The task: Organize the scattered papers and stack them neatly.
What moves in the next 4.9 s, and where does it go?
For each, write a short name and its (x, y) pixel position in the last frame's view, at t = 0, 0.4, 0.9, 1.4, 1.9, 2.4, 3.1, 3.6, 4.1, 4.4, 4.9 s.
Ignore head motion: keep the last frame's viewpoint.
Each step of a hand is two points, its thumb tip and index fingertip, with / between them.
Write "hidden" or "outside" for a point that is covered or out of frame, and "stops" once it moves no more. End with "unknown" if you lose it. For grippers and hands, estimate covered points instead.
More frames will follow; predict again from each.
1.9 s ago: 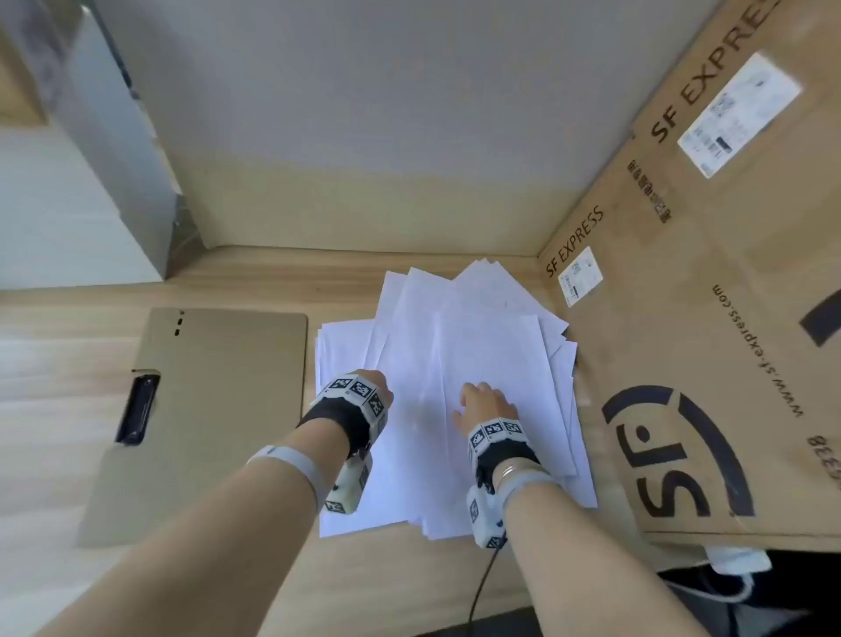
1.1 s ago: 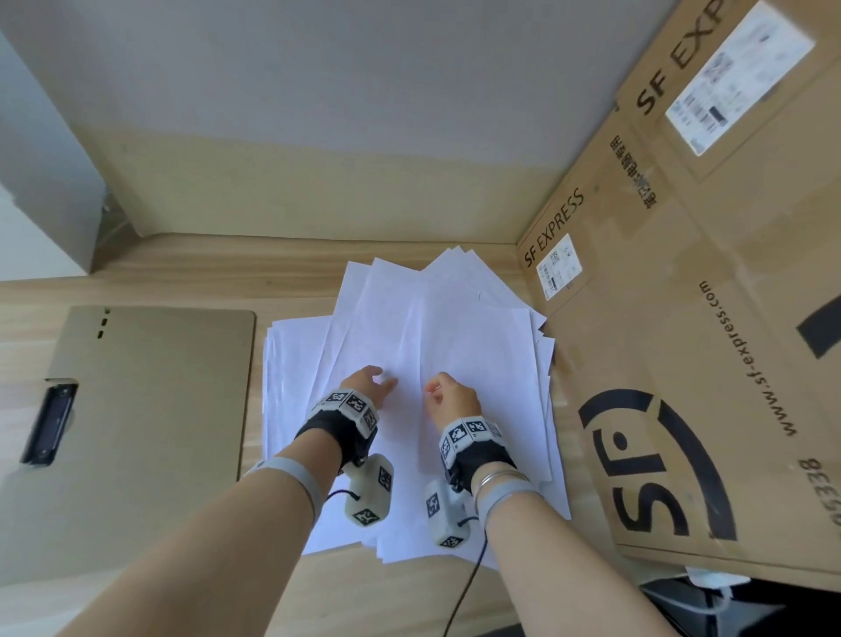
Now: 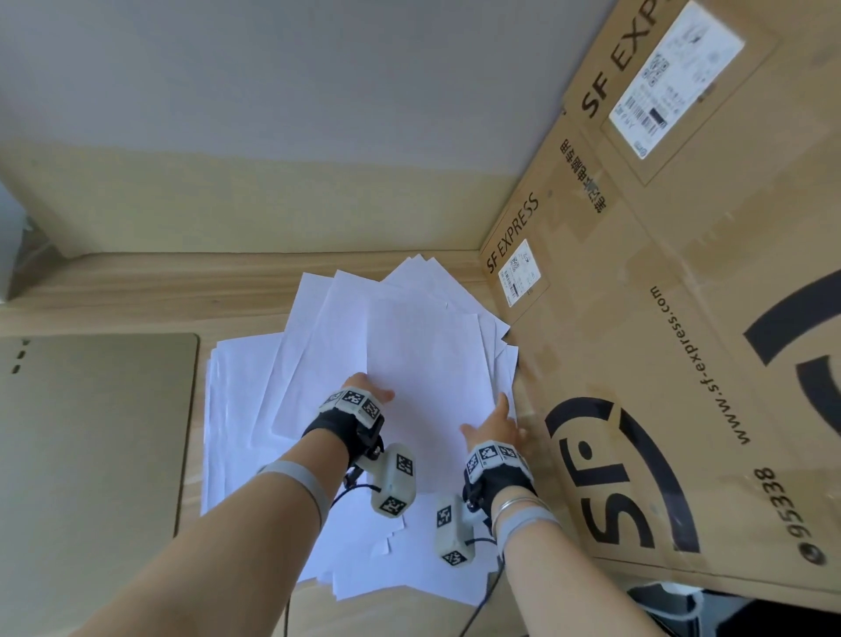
stack of white paper: (427, 401) (394, 376) (387, 416) (396, 408) (362, 402) (274, 399) (265, 426) (256, 437) (259, 437) (252, 435) (252, 436)
loose white paper sheets: (440, 289) (440, 289) (440, 289) (440, 289) (440, 289) (440, 289) (440, 289) (421, 365) (434, 303) (386, 373) (359, 401)
left hand: (390, 394)/(365, 387) (355, 386)/(316, 361) (313, 416)/(315, 397) (331, 416)/(316, 368) (298, 421)/(290, 402) (210, 394)/(190, 405) (180, 442)/(174, 420) (167, 452)/(167, 421) (177, 450)/(162, 419) (160, 456)/(156, 420) (162, 459)/(161, 425)
right hand: (464, 425)/(502, 396) (453, 406)/(454, 393) (447, 417)/(462, 413) (445, 427)/(459, 421) (406, 421)/(412, 413) (392, 414)/(429, 392) (405, 429)/(454, 426) (438, 423)/(451, 421) (480, 365)/(481, 354) (441, 406)/(442, 398) (367, 428)/(397, 404)

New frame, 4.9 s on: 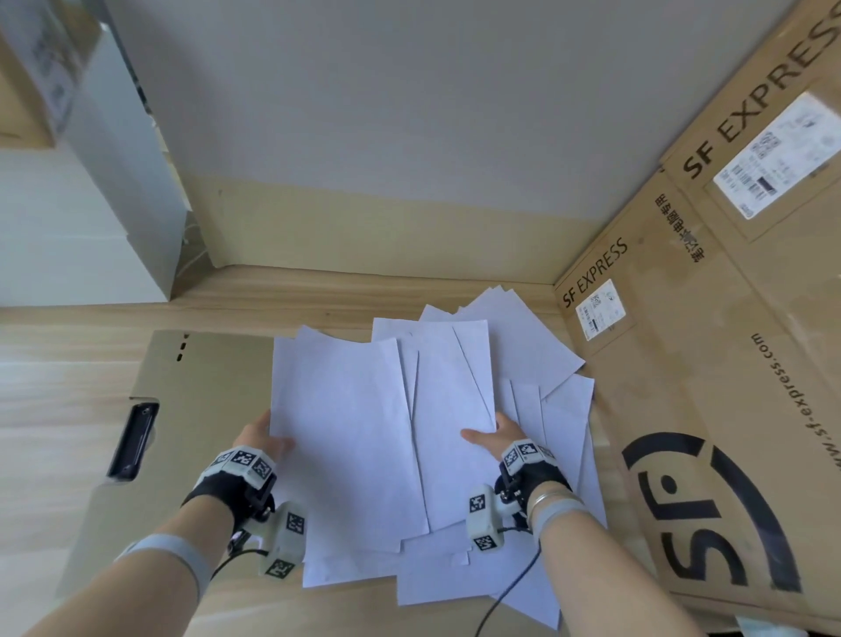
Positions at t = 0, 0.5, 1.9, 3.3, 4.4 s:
stack of white paper: (346, 437) (348, 437) (375, 421) (406, 305) (390, 350)
loose white paper sheets: (453, 414) (522, 358) (513, 394) stops
left hand: (284, 447)/(280, 417) (284, 446)/(282, 412) (282, 445)/(275, 429) (343, 359)/(337, 343) (341, 350)/(340, 334)
right hand: (461, 439)/(482, 421) (572, 404)/(567, 398) (494, 417)/(501, 412) (460, 345)/(467, 329) (433, 353)/(449, 341)

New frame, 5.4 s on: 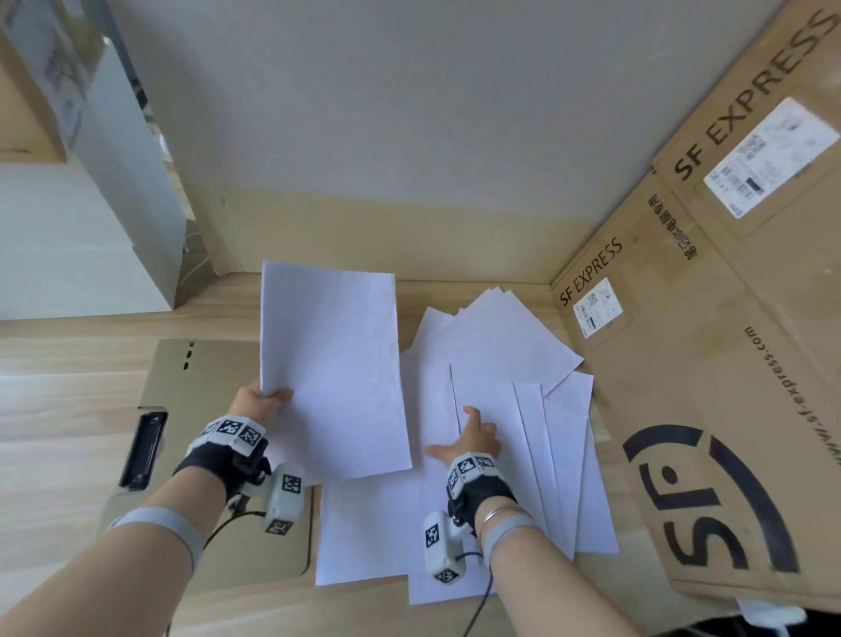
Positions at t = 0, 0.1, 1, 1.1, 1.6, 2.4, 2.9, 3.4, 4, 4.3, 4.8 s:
stack of white paper: (335, 372) (334, 377) (350, 392) (349, 391) (345, 392) (400, 340) (400, 358) (398, 334) (400, 345) (396, 349) (402, 340)
loose white paper sheets: (513, 387) (513, 387) (495, 433) (490, 433) (495, 399) (542, 380) stops
left hand: (288, 393)/(280, 398) (288, 400)/(278, 404) (307, 413)/(298, 417) (308, 413)/(297, 418) (302, 412)/(289, 419) (342, 374)/(343, 358) (354, 364)/(350, 345) (352, 352)/(344, 346) (343, 367)/(348, 364) (347, 384)/(345, 361) (346, 365)/(346, 361)
right hand: (429, 449)/(466, 412) (426, 457)/(462, 408) (498, 466)/(533, 446) (504, 463)/(529, 455) (536, 393)/(532, 385) (450, 352)/(455, 337) (427, 368)/(441, 353) (435, 350)/(444, 338) (429, 371)/(440, 351) stops

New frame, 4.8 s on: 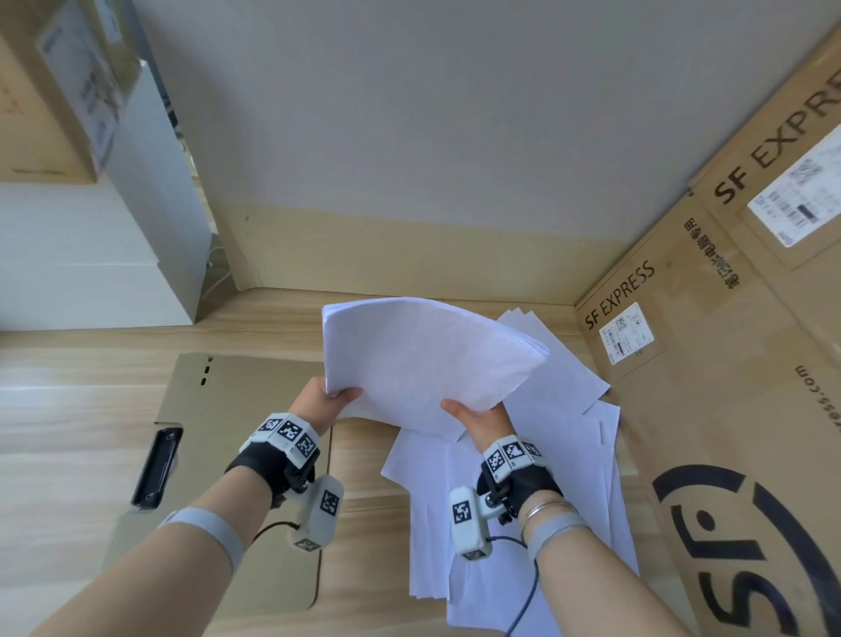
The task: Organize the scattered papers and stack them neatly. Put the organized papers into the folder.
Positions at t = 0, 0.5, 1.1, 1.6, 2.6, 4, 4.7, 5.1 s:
tan clipboard folder: (217, 457) (217, 457) (228, 475) (245, 462) (130, 469) stops
stack of white paper: (420, 364) (416, 370) (437, 419) (449, 424) (293, 425) (276, 451) (261, 456) (262, 460)
left hand: (363, 389)/(362, 384) (356, 406)/(350, 401) (342, 473)/(325, 418) (356, 456)/(345, 394) outside (196, 439)/(188, 437) (205, 443)/(192, 433) (216, 445)/(199, 438)
right hand: (443, 400)/(455, 379) (456, 394)/(460, 396) (473, 444)/(482, 447) (484, 448)/(493, 449) (343, 437)/(374, 440) (327, 461)/(359, 464) (319, 461)/(355, 460) (318, 460)/(356, 453)

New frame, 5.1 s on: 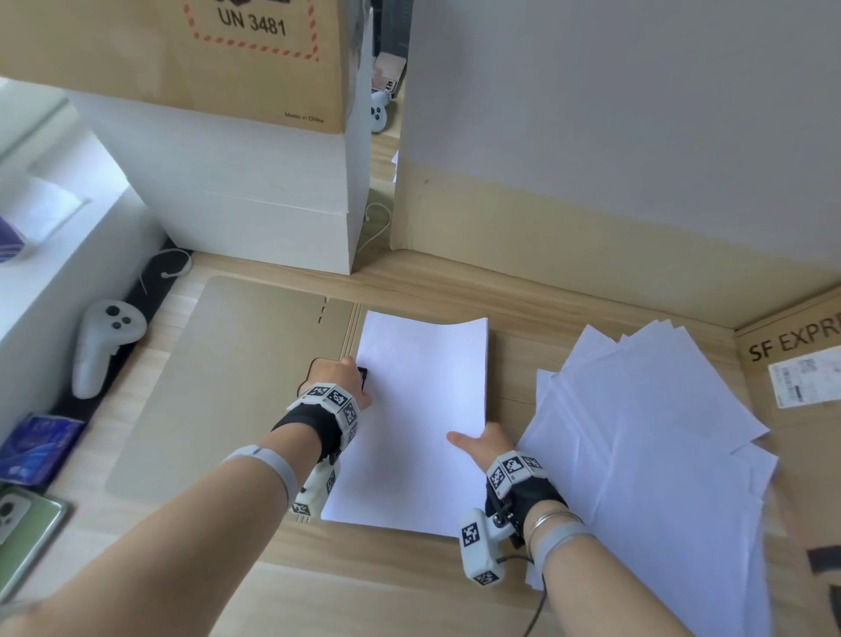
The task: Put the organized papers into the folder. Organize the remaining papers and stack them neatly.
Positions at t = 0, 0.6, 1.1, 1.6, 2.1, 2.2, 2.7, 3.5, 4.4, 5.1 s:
stack of white paper: (414, 420) (435, 415) stops
stack of white paper: (670, 506) (670, 506) (670, 506) (736, 557) (651, 497) (630, 490) (610, 491) (574, 464) (592, 463) (548, 468)
loose white paper sheets: (664, 387) (664, 387) (664, 387) (664, 387) (664, 387) (664, 387) (671, 486) (660, 426) (693, 478) (681, 478)
left hand: (360, 393)/(345, 382) (372, 392)/(350, 373) (516, 427)/(518, 418) (580, 468)/(570, 438) (526, 437)/(516, 419) (511, 435)/(502, 417) (494, 436)/(489, 419) (466, 425)/(461, 411) (473, 403)/(462, 418) (441, 442)/(444, 411)
right hand: (450, 431)/(479, 431) (525, 423)/(534, 428) (682, 525)/(722, 523) (706, 524)/(713, 518) (687, 539)/(741, 541) (674, 547)/(744, 547) (734, 557)/(756, 534) (642, 475)/(678, 468) (599, 502)/(590, 481) (602, 491)/(607, 493)

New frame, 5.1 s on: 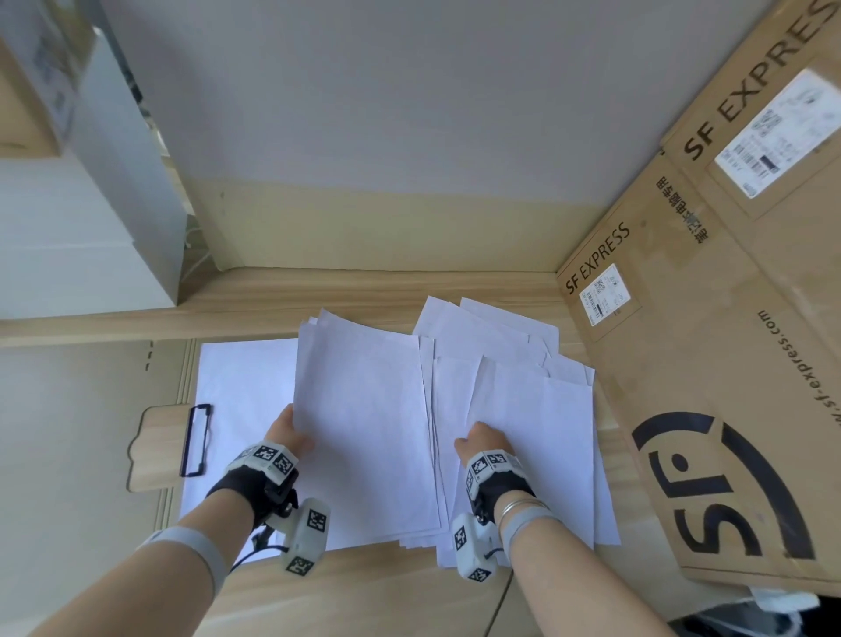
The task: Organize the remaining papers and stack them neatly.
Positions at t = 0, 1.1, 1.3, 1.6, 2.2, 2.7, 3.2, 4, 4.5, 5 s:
stack of white paper: (365, 431) (369, 430) (370, 430) (352, 428) (380, 435) (361, 430) (388, 429) (371, 431) stops
loose white paper sheets: (526, 407) (526, 405) (524, 409) (480, 404) (511, 404) (496, 429) (541, 390) (497, 401) (503, 406) (512, 388)
left hand: (302, 445)/(305, 415) (302, 445)/(305, 417) (303, 443)/(307, 416) (302, 445)/(308, 421) (332, 441)/(303, 422) (290, 433)/(291, 418) (306, 430)/(306, 417) (318, 429)/(308, 417) stops
right hand: (463, 440)/(472, 441) (468, 446)/(495, 418) (478, 441)/(489, 412) (393, 413)/(392, 396) (516, 427)/(541, 409) (544, 433)/(551, 430) (482, 400)/(479, 394) (510, 427)/(523, 423) (539, 428)/(545, 427) (554, 413)/(554, 413)

